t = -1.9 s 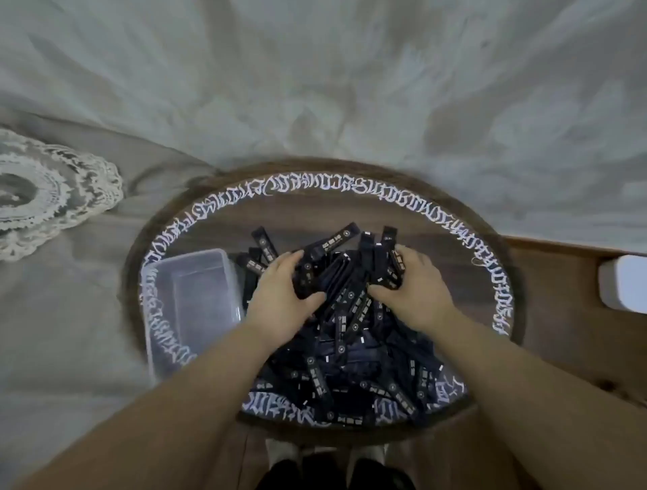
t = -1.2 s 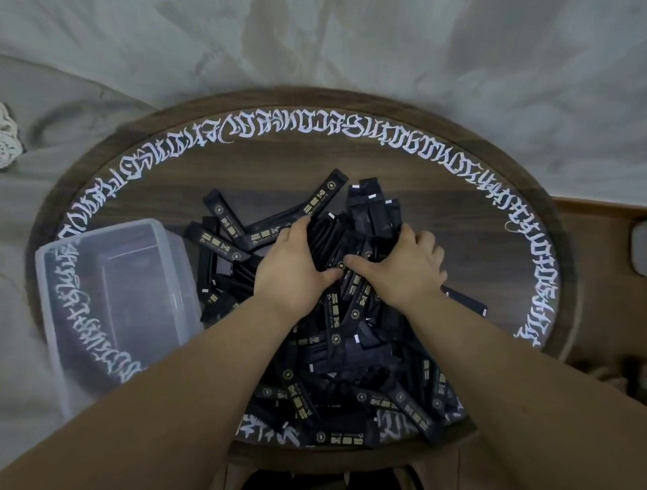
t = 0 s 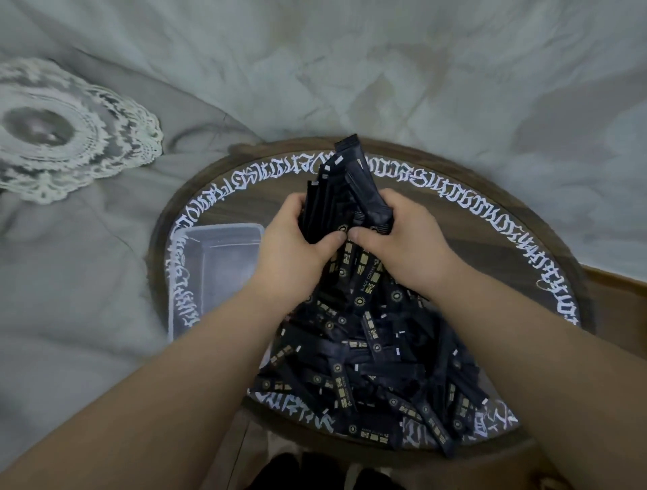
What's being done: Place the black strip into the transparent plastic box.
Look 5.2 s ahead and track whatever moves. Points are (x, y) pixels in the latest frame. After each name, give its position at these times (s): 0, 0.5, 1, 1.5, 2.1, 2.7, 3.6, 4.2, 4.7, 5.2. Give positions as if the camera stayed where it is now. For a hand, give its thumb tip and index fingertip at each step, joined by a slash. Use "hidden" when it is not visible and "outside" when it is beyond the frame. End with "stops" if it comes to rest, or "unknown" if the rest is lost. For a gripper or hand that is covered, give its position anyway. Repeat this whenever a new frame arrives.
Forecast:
transparent plastic box: (220, 283) (220, 283) (220, 283) (220, 283) (220, 283) (220, 283) (220, 283) (228, 293) (255, 240) (262, 244)
bunch of black stick packets: (344, 214) (226, 278) (224, 293) (224, 293) (224, 293) (224, 293) (224, 293) (224, 293) (251, 245) (262, 246)
bunch of black stick packets: hidden hidden hidden (324, 286) (380, 271) (405, 259) (220, 297) (234, 297) hidden hidden
left hand: (343, 232)/(326, 204) (208, 284)/(190, 263) (201, 294)/(185, 262) (289, 281)/(281, 249) (376, 278)/(345, 245) (394, 263)/(400, 256) (209, 296)/(200, 279) (210, 316)/(173, 277) (227, 278)/(203, 264) (208, 262)/(203, 242)
right hand: (348, 230)/(354, 209) (221, 281)/(226, 263) (239, 270)/(251, 248) (331, 262)/(340, 248) (378, 282)/(404, 263) (406, 266)/(400, 257) (214, 289)/(220, 273) (264, 290)/(273, 287) (289, 271)/(295, 271) (334, 230)/(343, 214)

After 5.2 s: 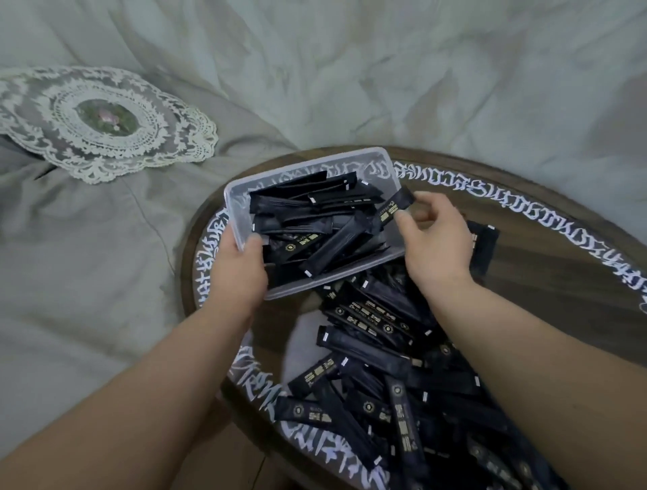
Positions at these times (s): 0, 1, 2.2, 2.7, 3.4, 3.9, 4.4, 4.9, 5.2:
transparent plastic box: (315, 222) (348, 377) (390, 378) (377, 370) (390, 390) (371, 364) (380, 378) (397, 397) (402, 393)
bunch of black stick packets: (315, 224) (328, 368) (358, 394) (349, 382) (363, 376) (360, 370) (362, 374) (368, 385) (368, 377)
left hand: (254, 235)/(253, 210) (254, 380)/(264, 367) (295, 380)/(300, 353) (288, 386)/(291, 340) (296, 372)/(301, 373) (283, 365)/(285, 345) (288, 368)/(301, 374) (302, 374)/(313, 381) (306, 376)/(319, 375)
right hand: (401, 206)/(410, 194) (363, 387)/(362, 334) (380, 436)/(350, 394) (358, 424)/(352, 407) (378, 410)/(393, 332) (396, 399)/(401, 352) (411, 380)/(406, 363) (378, 423)/(402, 322) (369, 406)/(402, 312)

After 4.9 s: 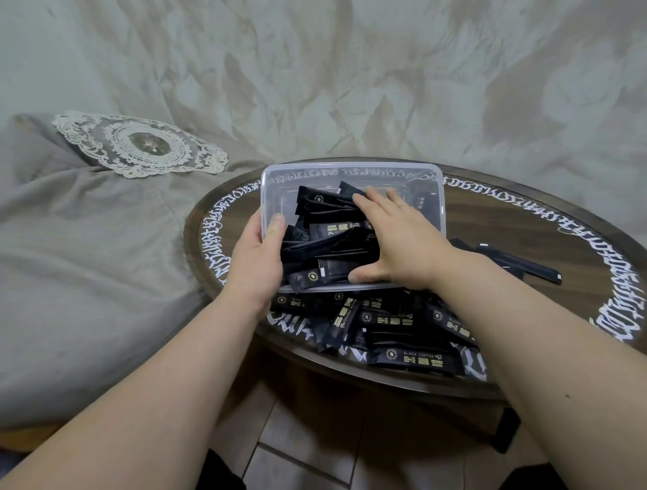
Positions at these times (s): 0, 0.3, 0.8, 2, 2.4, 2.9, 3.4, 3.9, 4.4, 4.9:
transparent plastic box: (353, 226) (356, 224) (361, 227) (372, 223) (366, 222) (365, 222) (369, 222) (366, 222) (354, 220) (351, 219)
bunch of black stick packets: (334, 237) (334, 235) (336, 240) (360, 201) (351, 207) (342, 235) (357, 238) (354, 236) (341, 234) (325, 239)
left hand: (283, 213)/(289, 200) (285, 212)/(294, 202) (291, 212)/(300, 199) (306, 210)/(301, 195) (298, 210)/(293, 198) (294, 201)/(294, 197) (305, 226)/(296, 201) (310, 219)/(294, 204) (294, 242)/(283, 204) (291, 248)/(282, 206)
right hand: (346, 276)/(355, 191) (337, 264)/(357, 192) (357, 283)/(350, 199) (344, 213)/(379, 200) (333, 230)/(374, 196) (315, 268)/(344, 191) (303, 257)/(308, 205) (322, 249)/(311, 220) (360, 254)/(370, 195) (323, 255)/(321, 236)

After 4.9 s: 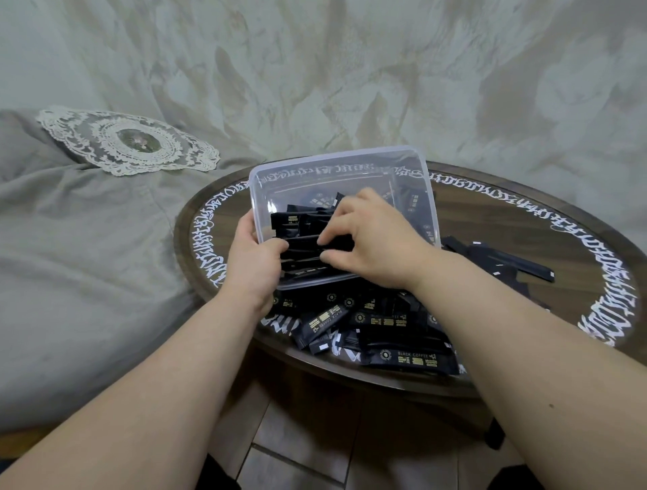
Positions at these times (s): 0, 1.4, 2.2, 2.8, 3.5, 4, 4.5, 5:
bunch of black stick packets: (318, 238) (327, 236) (318, 232) (322, 235) (314, 235) (307, 241) (304, 243) (301, 241)
left hand: (283, 247)/(274, 205) (303, 219)/(282, 202) (303, 232)/(273, 201) (309, 235)/(283, 204) (299, 221)/(279, 204) (286, 234)/(264, 194) (283, 234)/(251, 178) (282, 232)/(251, 178)
right hand: (316, 254)/(314, 235) (323, 263)/(371, 188) (367, 210)/(389, 175) (362, 210)/(378, 207) (323, 229)/(350, 194) (323, 231)/(345, 197) (307, 236)/(335, 190) (316, 278)/(288, 202)

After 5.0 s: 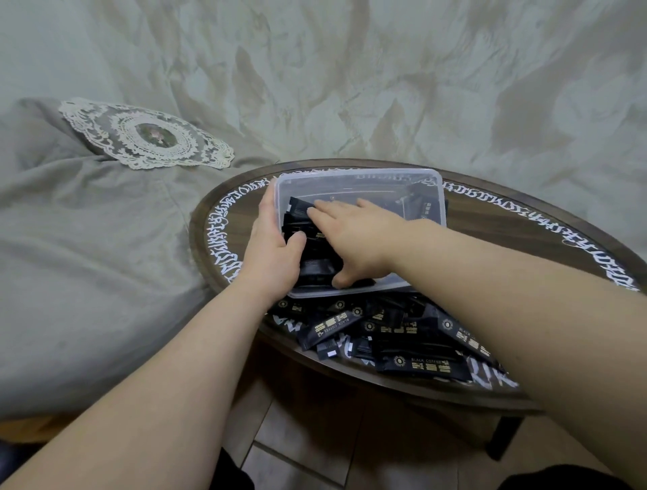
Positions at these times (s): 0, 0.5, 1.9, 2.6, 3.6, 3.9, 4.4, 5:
bunch of black stick packets: (318, 242) (323, 248) (371, 229) (367, 228) (356, 235) (362, 232) (354, 233) (363, 233)
left hand: (301, 233)/(274, 178) (300, 238)/(279, 183) (310, 220)/(286, 183) (315, 223)/(290, 199) (305, 226)/(296, 197) (303, 229)/(301, 202) (297, 229)/(299, 204) (309, 235)/(303, 205)
right hand: (332, 280)/(308, 204) (330, 285)/(306, 211) (347, 225)/(414, 192) (347, 251)/(359, 254) (351, 240)/(372, 236) (332, 241)/(348, 229) (334, 238)/(350, 233) (315, 249)/(333, 248)

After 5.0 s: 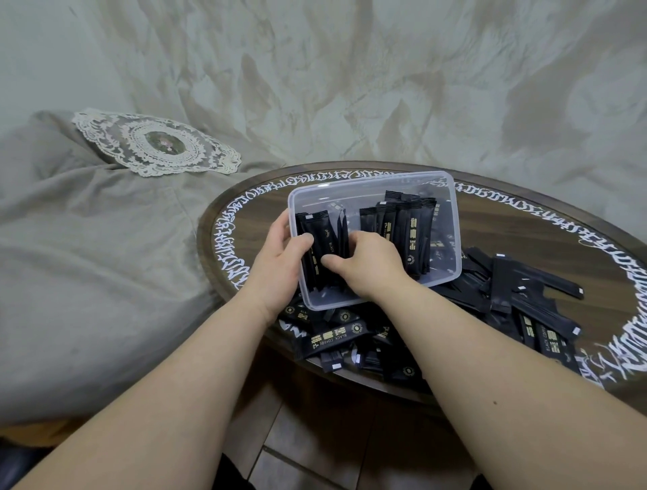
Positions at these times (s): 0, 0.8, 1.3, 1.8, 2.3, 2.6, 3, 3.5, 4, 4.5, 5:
right hand: (321, 254)/(340, 252) (330, 249)/(348, 253) (319, 252)/(348, 240) (332, 252)/(351, 252) (325, 256)/(341, 264) (326, 254)/(352, 260) (321, 260)/(334, 253) (321, 260)/(331, 259) (339, 245)/(348, 259) (335, 239)/(352, 248) (320, 264)/(346, 259)

